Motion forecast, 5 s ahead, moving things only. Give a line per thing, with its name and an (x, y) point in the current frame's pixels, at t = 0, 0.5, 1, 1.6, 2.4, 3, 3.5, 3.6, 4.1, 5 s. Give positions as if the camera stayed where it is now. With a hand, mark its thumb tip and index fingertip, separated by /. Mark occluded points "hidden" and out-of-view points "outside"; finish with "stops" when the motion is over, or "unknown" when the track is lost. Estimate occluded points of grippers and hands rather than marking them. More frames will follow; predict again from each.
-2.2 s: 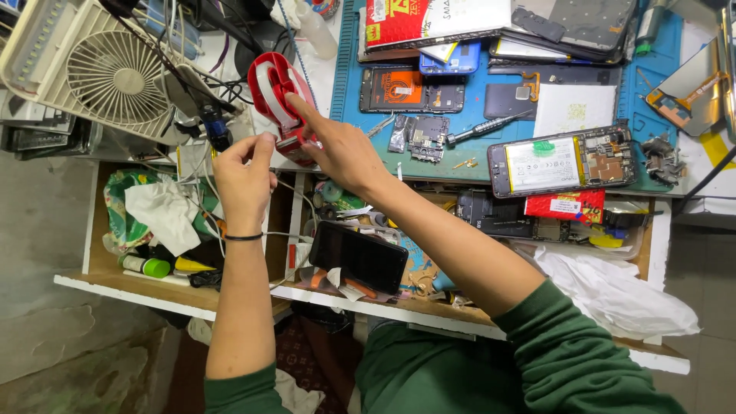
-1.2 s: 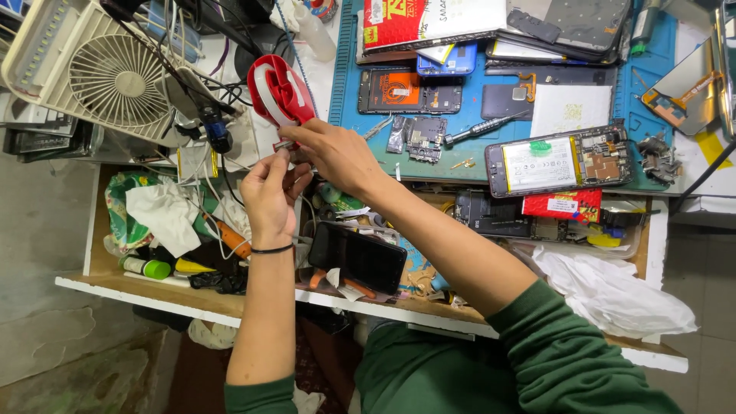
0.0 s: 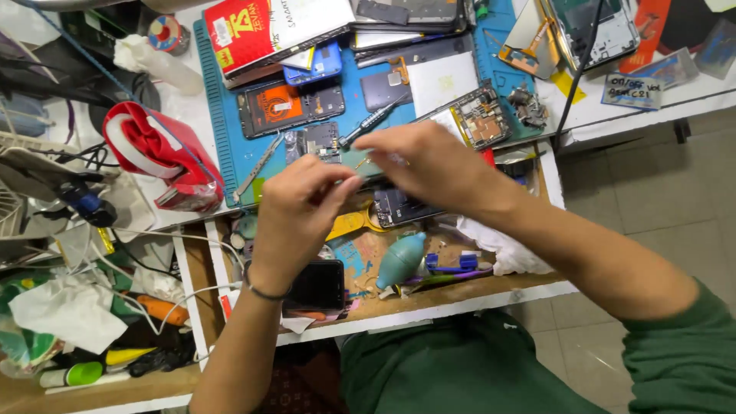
small strip of clear tape: (363, 162) (487, 93) (482, 93) (482, 92) (470, 88) (467, 95) (467, 96) (469, 96) (473, 96) hidden
left hand: (357, 178)/(357, 179) (477, 100)/(466, 109) (479, 93)/(468, 98) (477, 94)/(467, 99) (454, 80)/(443, 91) (446, 98)/(446, 100) (447, 100)/(450, 100) (451, 101)/(452, 101) (457, 105)/(466, 101) (464, 104)/(459, 100)
right hand: (374, 164)/(353, 152) (501, 86)/(495, 98) (489, 90)/(489, 96) (489, 91)/(489, 99) (490, 91)/(489, 106) (487, 86)/(489, 98) (487, 86)/(487, 96) (486, 85)/(487, 98) (486, 86)/(487, 98) (480, 94)/(498, 86)

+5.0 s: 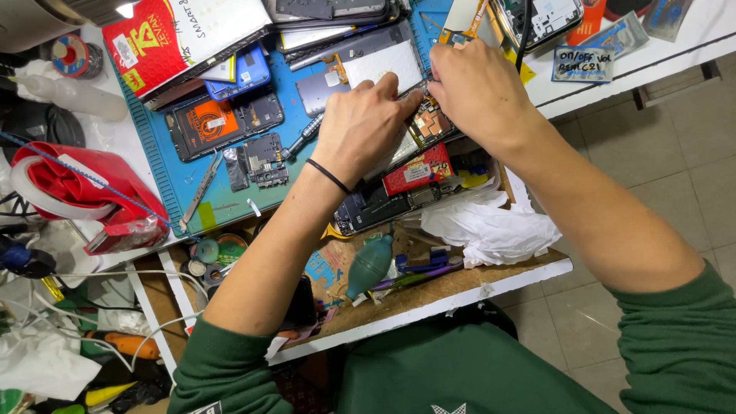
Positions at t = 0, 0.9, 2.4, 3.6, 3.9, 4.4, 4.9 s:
opened smartphone with exposed battery and circuit board: (412, 136) (412, 136) (380, 228) (275, 236) (267, 234) (261, 241) (279, 238)
red and white bubble-wrap sleeve: (415, 168) (415, 168) (415, 168) (415, 168) (415, 168) (415, 168) (386, 107)
left hand: (412, 103)/(409, 98) (387, 180)/(384, 83) (373, 267)/(352, 188) (308, 285)/(223, 206) (301, 287)/(213, 208) (298, 283)/(203, 208) (304, 286)/(229, 206)
right hand: (432, 86)/(448, 76) (451, 218)/(446, 219) (409, 257)/(405, 260) outside outside outside/(466, 410) (437, 149)/(359, 171)

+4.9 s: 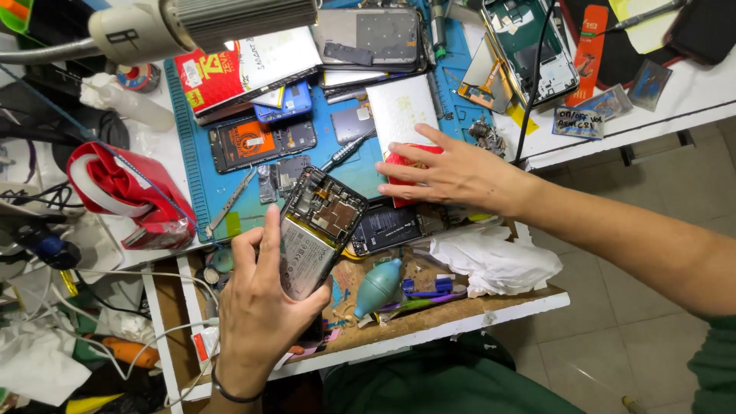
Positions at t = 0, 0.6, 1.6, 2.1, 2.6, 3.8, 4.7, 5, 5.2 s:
opened smartphone with exposed battery and circuit board: (313, 236) (301, 238) (309, 250) (310, 243) (319, 256) (308, 262) (357, 293) (364, 290) (356, 280)
red and white bubble-wrap sleeve: (408, 136) (431, 137) (396, 158) (393, 156) (394, 148) (425, 193) (439, 159) (427, 162) (426, 167)
left hand: (321, 289)/(267, 205) (314, 291)/(252, 209) (309, 304)/(271, 220) (311, 299)/(275, 211) (323, 315)/(284, 221) (314, 319)/(267, 224) (351, 347)/(328, 247) (354, 346)/(339, 249) (352, 332)/(333, 235)
right hand: (449, 177)/(380, 189) (423, 201)/(385, 186) (399, 223)/(339, 185) (398, 221)/(343, 184) (394, 211)/(341, 181) (446, 252)/(429, 215) (465, 168)/(403, 161) (476, 156)/(391, 160) (476, 165)/(391, 165)

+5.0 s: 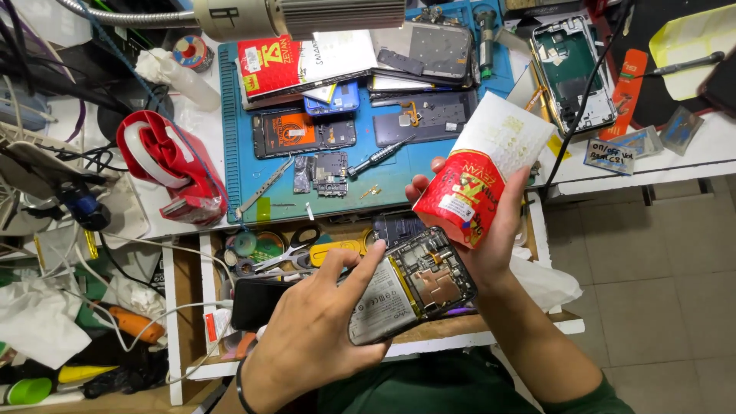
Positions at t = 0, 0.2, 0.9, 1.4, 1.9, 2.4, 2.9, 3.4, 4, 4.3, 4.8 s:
opened smartphone with exposed battery and circuit board: (398, 287) (390, 277) (391, 265) (396, 258) (398, 258) (400, 259) (398, 257) (405, 267) (411, 264) (410, 257) (413, 265)
red and white bubble-wrap sleeve: (483, 170) (485, 174) (495, 181) (499, 182) (503, 183) (510, 177) (517, 185) (517, 197) (502, 207) stops
left hand: (381, 341)/(380, 243) (380, 327)/(374, 230) (385, 315)/(371, 222) (396, 287)/(437, 260) (406, 291)/(438, 268) (407, 294)/(439, 268) (409, 295)/(415, 268) (417, 305)/(398, 279) (423, 293)/(388, 232) (406, 299)/(392, 238) (433, 302)/(404, 242)
right hand: (528, 171)/(440, 166) (529, 180)/(443, 169) (538, 209)/(449, 173) (536, 199)/(460, 165) (541, 204)/(459, 166) (588, 170)/(530, 111) (575, 181)/(572, 115) (586, 196)/(560, 131) (561, 199)/(537, 150) (571, 193)/(538, 143) (573, 190)/(577, 145)

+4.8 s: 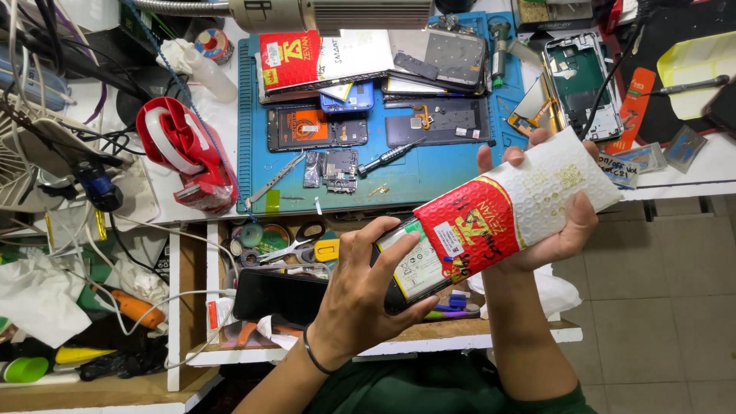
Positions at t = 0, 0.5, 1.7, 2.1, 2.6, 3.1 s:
opened smartphone with exposed battery and circuit board: (420, 260) (420, 268) (431, 275) (434, 272) (423, 281) (438, 293)
red and white bubble-wrap sleeve: (514, 207) (514, 211) (517, 217) (521, 212) (502, 217) (498, 218)
left hand: (436, 298)/(413, 236) (442, 299)/(417, 244) (455, 301)/(418, 241) (460, 301)/(412, 236) (474, 303)/(414, 228) (435, 320)/(412, 211)
right hand: (580, 195)/(586, 152) (583, 200)/(569, 152) (591, 194)/(587, 168) (583, 189)/(583, 158) (557, 195)/(562, 158) (553, 184)/(544, 145)

